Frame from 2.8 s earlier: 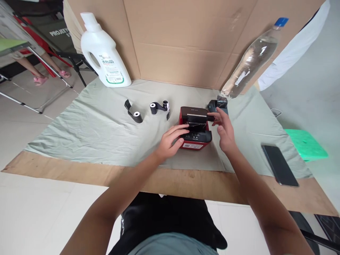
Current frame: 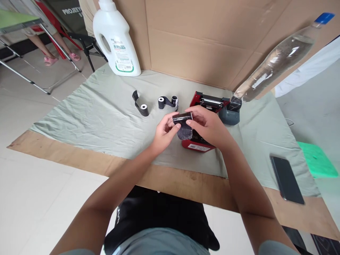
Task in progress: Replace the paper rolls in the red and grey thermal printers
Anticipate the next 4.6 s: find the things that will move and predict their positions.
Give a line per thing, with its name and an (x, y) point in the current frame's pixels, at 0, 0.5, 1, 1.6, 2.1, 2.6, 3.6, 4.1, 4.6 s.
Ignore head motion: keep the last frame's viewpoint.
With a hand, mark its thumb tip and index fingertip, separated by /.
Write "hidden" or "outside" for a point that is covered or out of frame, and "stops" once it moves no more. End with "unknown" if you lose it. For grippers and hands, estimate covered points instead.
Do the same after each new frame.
black paper roll with white core: (161, 103) (161, 103) (161, 103) (161, 103) (161, 103) (162, 98) (203, 127) stops
black and white paper roll: (182, 118) (184, 114) (158, 114) stops
left hand: (180, 125)/(179, 114) (181, 124)/(178, 115) (181, 137)/(171, 140) (179, 132)/(168, 136) (179, 134)/(169, 137) (179, 132)/(169, 136) (192, 138)/(187, 123) (195, 149)/(198, 146) (195, 148)/(202, 138)
right hand: (188, 123)/(183, 116) (187, 119)/(183, 112) (156, 115)/(157, 112) (171, 86)/(172, 91) (171, 94)/(165, 96) (164, 99)/(161, 98) (204, 128)/(199, 123) (201, 123)/(199, 123) (222, 110)/(219, 116)

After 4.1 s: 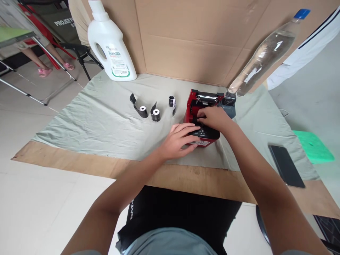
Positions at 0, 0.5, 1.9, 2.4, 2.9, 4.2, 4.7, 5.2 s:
red thermal printer: (203, 120) (203, 120) (199, 126) (200, 126) (200, 95) (198, 92) stops
grey thermal printer: (229, 107) (229, 107) (229, 107) (229, 107) (229, 107) (224, 106) (224, 108) (216, 117)
left hand: (196, 143)/(199, 141) (195, 142)/(202, 132) (189, 120)/(190, 105) (188, 125)/(190, 114) (190, 90)/(194, 86) unknown
right hand: (199, 119)/(197, 119) (217, 104)/(216, 111) (211, 122)/(208, 105) (208, 138)/(214, 115) (200, 106)/(211, 85) (217, 114)/(237, 103) (217, 114)/(239, 104) (208, 127)/(229, 110)

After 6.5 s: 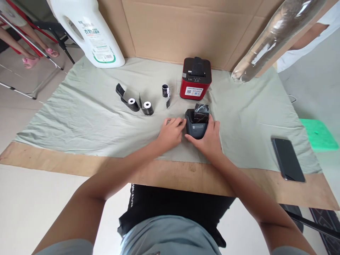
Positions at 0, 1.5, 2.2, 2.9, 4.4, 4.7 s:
black and white paper roll: (148, 108) (148, 108) (148, 108) (148, 108) (174, 110) (181, 128)
slim black paper roll: hidden (197, 117) (181, 112) (180, 112) (152, 93) (152, 93)
left hand: (179, 129)/(186, 121) (182, 133)/(194, 115) (178, 119)/(177, 110) (177, 118)/(174, 108) (171, 113)/(178, 122) (184, 132)/(184, 122)
right hand: (187, 135)/(208, 115) (201, 118)/(198, 114) (183, 119)/(184, 114) (182, 115)/(182, 111) (180, 117)/(177, 117) (190, 133)/(184, 131)

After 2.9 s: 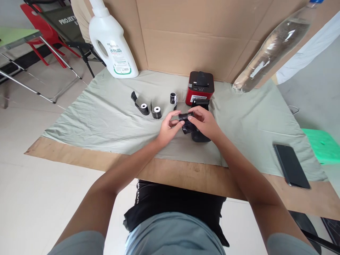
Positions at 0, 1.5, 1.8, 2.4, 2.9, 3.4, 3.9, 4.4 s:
black and white paper roll: (157, 112) (180, 113) (187, 130) (202, 121) (202, 117) (200, 120) hidden hidden
slim black paper roll: (185, 116) (161, 100) stops
left hand: (184, 121)/(181, 113) (178, 117)/(184, 125) (189, 133)/(190, 125) (194, 142)/(194, 121) (195, 148)/(205, 138) (194, 145)/(199, 143) (194, 139)/(202, 135) (185, 134)/(201, 129)
right hand: (188, 119)/(188, 115) (186, 120)/(183, 120) (195, 135)/(189, 132) (204, 124)/(203, 120) (206, 119)/(203, 116) (204, 112)/(204, 112) (208, 120)/(203, 117) (208, 121)/(205, 117)

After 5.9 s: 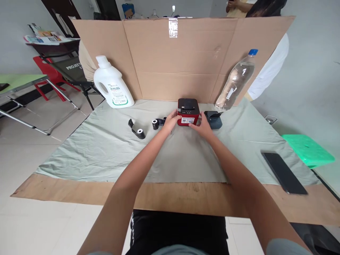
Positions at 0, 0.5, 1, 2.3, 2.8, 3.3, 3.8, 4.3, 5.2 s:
red thermal printer: (188, 113) (193, 120) (194, 141) (195, 138) (194, 135) stops
black paper roll with white core: hidden hidden hidden (193, 134) (193, 134) (192, 136) (196, 138) (189, 136) (176, 133)
right hand: (190, 125)/(199, 111) (193, 134)/(202, 117) (194, 157)/(206, 137) (213, 121)/(205, 114) (198, 128)/(197, 130) (189, 129)/(189, 130) (199, 122)/(194, 127) (193, 136)/(192, 137) (179, 136)/(179, 136)

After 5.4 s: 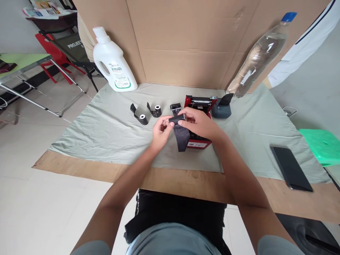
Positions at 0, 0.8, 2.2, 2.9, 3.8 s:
black paper roll with curled tail: (143, 119) (143, 119) (137, 119) (176, 134) (198, 121)
black paper roll with white core: (177, 120) (175, 120) (140, 110) stops
left hand: (174, 123)/(172, 119) (174, 124)/(173, 118) (184, 131)/(182, 127) (180, 137)/(182, 128) (193, 155)/(194, 151)
right hand: (180, 122)/(179, 120) (179, 121)/(175, 117) (143, 123)/(142, 120) (187, 138)/(176, 137) (200, 122)/(196, 120)

